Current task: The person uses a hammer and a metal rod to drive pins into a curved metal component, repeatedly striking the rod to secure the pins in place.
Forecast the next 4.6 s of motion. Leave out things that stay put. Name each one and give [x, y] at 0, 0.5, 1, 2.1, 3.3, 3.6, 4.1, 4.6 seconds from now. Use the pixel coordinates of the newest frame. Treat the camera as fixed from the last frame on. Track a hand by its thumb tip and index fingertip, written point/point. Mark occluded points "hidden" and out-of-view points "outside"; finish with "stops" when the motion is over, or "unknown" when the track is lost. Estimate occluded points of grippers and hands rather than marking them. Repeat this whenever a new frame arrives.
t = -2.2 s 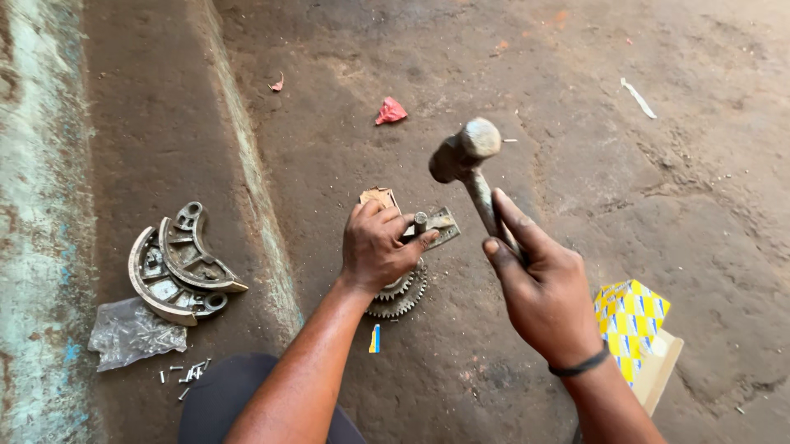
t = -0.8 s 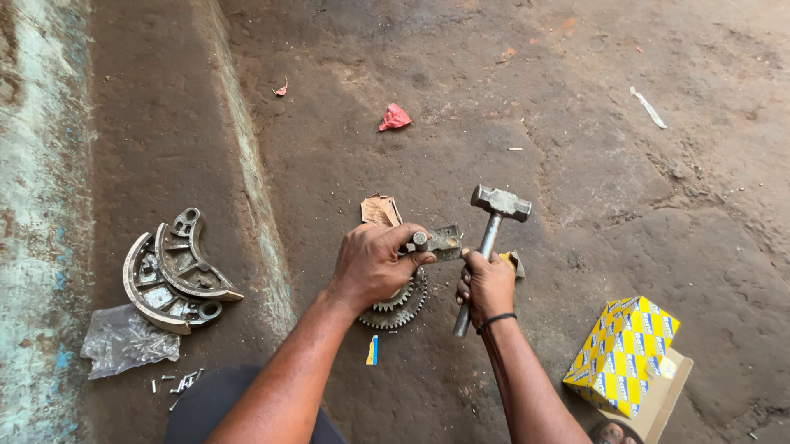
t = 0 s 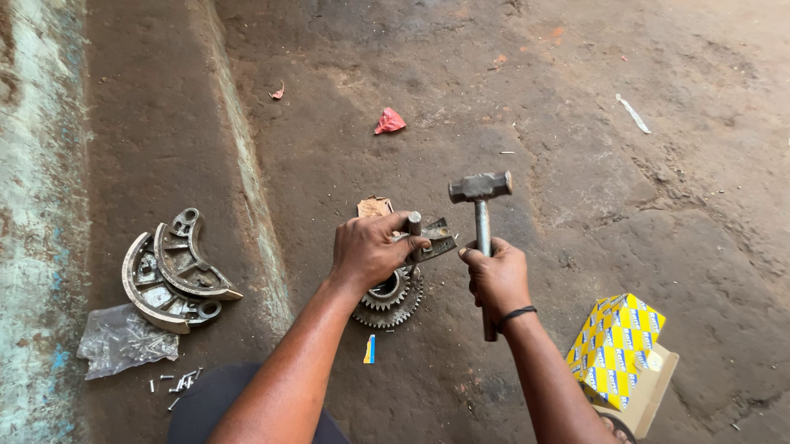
steel hammer: [483, 227] [479, 197] [513, 163] [549, 157] [491, 344] stops
metal punch rod: [415, 227] [423, 225] [424, 226] [426, 226] [345, 199] [345, 204] [363, 211] [366, 204]
curved metal brake shoe: [413, 243] [414, 241] [414, 243] [415, 243] [394, 240] [393, 223] [403, 223] [414, 239]
left hand: [430, 242]/[416, 225] [435, 241]/[422, 226] [435, 240]/[425, 227] [437, 240]/[425, 230] [331, 186]/[332, 197] [331, 195]/[336, 207] [357, 196]/[375, 199] [352, 190]/[355, 198]
right hand: [463, 250]/[468, 253] [493, 247]/[501, 200] [523, 242]/[535, 172] [555, 234]/[586, 158] [397, 321]/[402, 314] [384, 324]/[405, 321] [391, 326]/[400, 327] [472, 222]/[473, 219]

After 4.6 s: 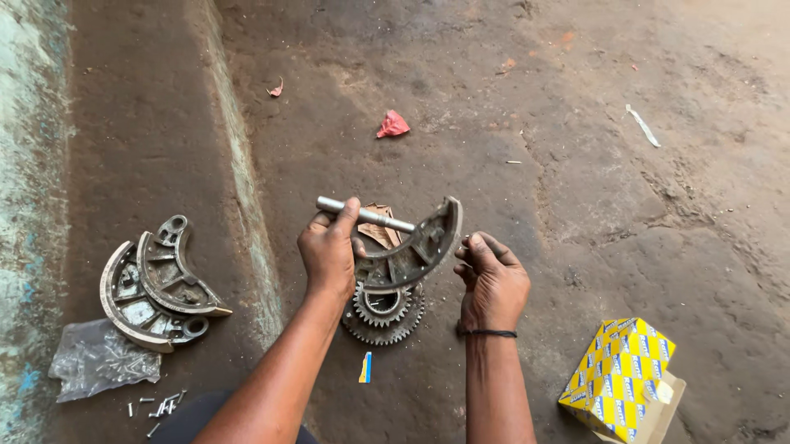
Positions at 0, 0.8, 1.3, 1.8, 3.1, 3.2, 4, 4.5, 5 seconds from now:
steel hammer: [492, 365] [492, 365] [492, 365] [492, 365] [492, 365] [492, 365] [485, 353] [501, 352] [480, 281]
metal punch rod: [367, 216] [375, 221] [379, 225] [378, 223] [424, 230] [427, 232] [438, 246] stops
left hand: [352, 201]/[354, 209] [370, 208]/[368, 217] [373, 210]/[371, 221] [374, 208]/[372, 222] [437, 243]/[421, 231] [440, 250]/[422, 239] [447, 262]/[435, 249] [448, 259]/[434, 250] [448, 261]/[440, 246]
right hand: [478, 239]/[479, 236] [479, 253]/[478, 251] [481, 257]/[480, 254] [481, 259]/[475, 250] [423, 283]/[421, 280] [422, 284]/[422, 276] [464, 317]/[482, 312] [488, 332]/[490, 338] [470, 289]/[485, 243]

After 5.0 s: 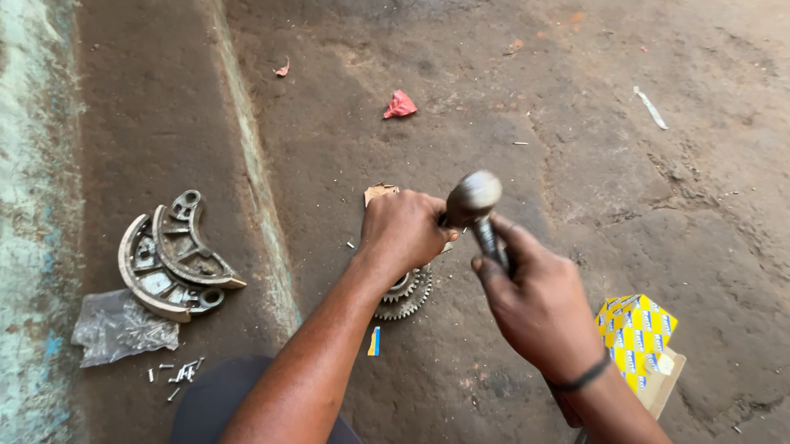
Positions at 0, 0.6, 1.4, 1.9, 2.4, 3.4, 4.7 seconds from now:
steel hammer: [491, 249] [503, 243] [497, 239] [475, 249] [520, 228] [501, 306] hidden
metal punch rod: [447, 222] [448, 223] [451, 224] [445, 223] [439, 221] [412, 195] [372, 181]
curved metal brake shoe: hidden hidden hidden hidden [420, 242] [409, 242] [401, 228]
left hand: [457, 235]/[449, 221] [451, 239]/[439, 235] [454, 238]/[445, 227] [437, 235]/[439, 229] [450, 236]/[433, 231] [430, 200]/[418, 197] [353, 165]/[350, 180]
right hand: [481, 258]/[496, 214] [496, 257]/[507, 213] [494, 268]/[503, 223] [474, 270]/[483, 226] [516, 249]/[533, 198] [494, 308]/[503, 289] [467, 193]/[471, 188]

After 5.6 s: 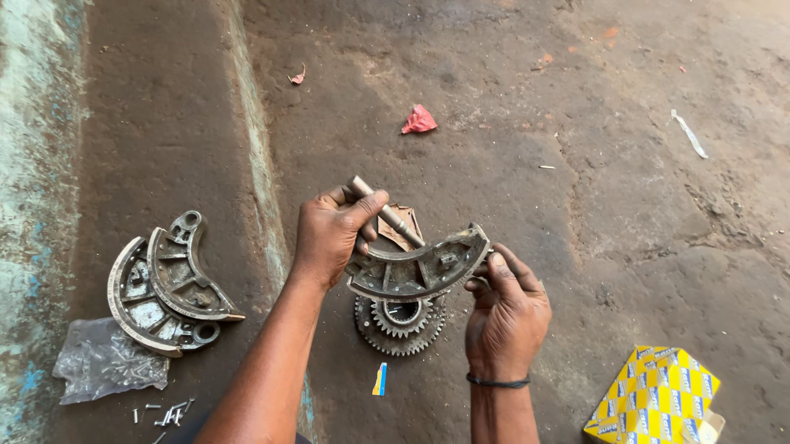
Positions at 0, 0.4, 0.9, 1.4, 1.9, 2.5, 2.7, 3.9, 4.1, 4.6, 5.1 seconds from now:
steel hammer: hidden [513, 363] [513, 363] [513, 363] [513, 363] [513, 363] [513, 363] [513, 363] [513, 363] [507, 365] [584, 325]
metal punch rod: [388, 213] [395, 218] [392, 220] [398, 213] [449, 223] [460, 248] [464, 251] stops
left hand: [382, 195]/[378, 206] [405, 204]/[394, 210] [390, 202]/[387, 208] [398, 196]/[391, 207] [462, 235]/[443, 228] [473, 267]/[447, 258] [476, 268]/[449, 261] [479, 271]/[455, 264] [473, 271]/[452, 261] [469, 276]/[460, 262] [466, 274]/[462, 259]
right hand: [501, 259]/[498, 248] [474, 275]/[476, 264] [489, 260]/[499, 245] [482, 259]/[487, 247] [468, 289]/[456, 288] [462, 284]/[446, 285] [462, 286]/[447, 283] [457, 289]/[448, 285] [465, 291]/[450, 290] [494, 361]/[515, 361] [559, 339]/[589, 261]

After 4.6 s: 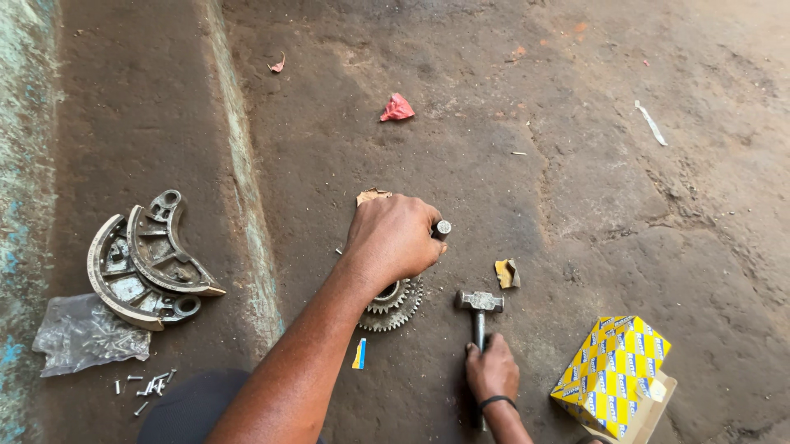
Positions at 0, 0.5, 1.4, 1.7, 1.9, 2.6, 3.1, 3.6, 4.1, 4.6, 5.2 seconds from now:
steel hammer: [479, 335] [521, 259] [487, 276] [606, 233] [450, 281] [481, 280] [509, 267] [474, 323] [423, 291] stops
metal punch rod: [441, 229] [440, 229] [444, 232] [443, 231] [438, 229] [434, 231] [427, 213] [326, 150] [293, 148] [309, 157] [264, 146]
curved metal brake shoe: hidden hidden hidden hidden hidden hidden [400, 262] [354, 211] [333, 205] [343, 213] [338, 204]
left hand: [441, 249]/[433, 237] [438, 247]/[435, 233] [440, 248]/[432, 237] [438, 248]/[431, 238] [430, 241]/[427, 237] [440, 252]/[425, 235] [437, 227]/[419, 225] [328, 140]/[323, 147] [292, 134]/[288, 140] [309, 147]/[304, 146] [248, 126]/[256, 135]
right hand: [471, 337]/[490, 337] [518, 296]/[545, 227] [486, 306]/[507, 254] [569, 310]/[640, 219] [466, 304]/[481, 248] [485, 301]/[502, 251] [508, 282]/[532, 236] [473, 312]/[481, 307] [343, 246]/[343, 239] [314, 236]/[317, 235] [328, 247]/[329, 232]

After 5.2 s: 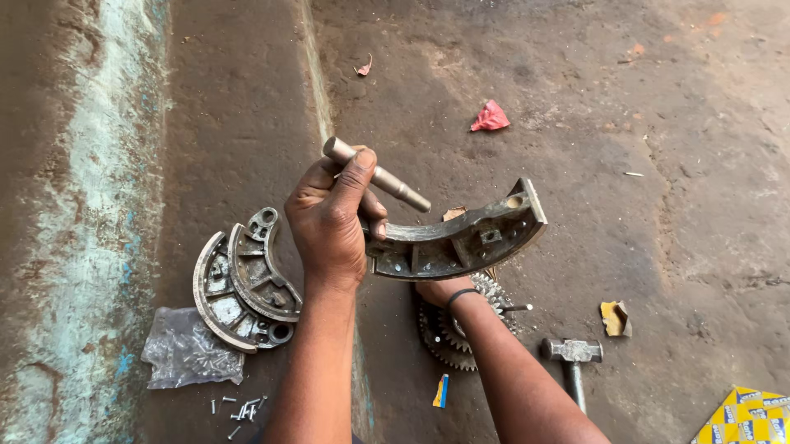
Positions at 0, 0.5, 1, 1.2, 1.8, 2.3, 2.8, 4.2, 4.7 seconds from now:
metal punch rod: [378, 175] [394, 185] [415, 194] [411, 196] [420, 201] [420, 201] [415, 206] [575, 266] [567, 279]
curved metal brake shoe: [454, 245] [460, 251] [465, 267] [453, 268] [460, 277] [464, 276] [463, 274] [511, 313] [508, 319]
left hand: [364, 154]/[370, 163] [390, 160]/[395, 167] [414, 168]/[416, 176] [409, 169]/[408, 179] [419, 175]/[419, 183] [412, 170]/[411, 187] [398, 174]/[409, 183] [598, 286]/[581, 269] [580, 300]/[563, 283]
right hand: [408, 265]/[409, 248] [400, 261]/[408, 239] [461, 236]/[451, 229] [540, 248]/[534, 233] [550, 262]/[545, 250] [552, 259]/[550, 248] [560, 252]/[547, 240] [535, 312]/[523, 301] [532, 312]/[517, 296]

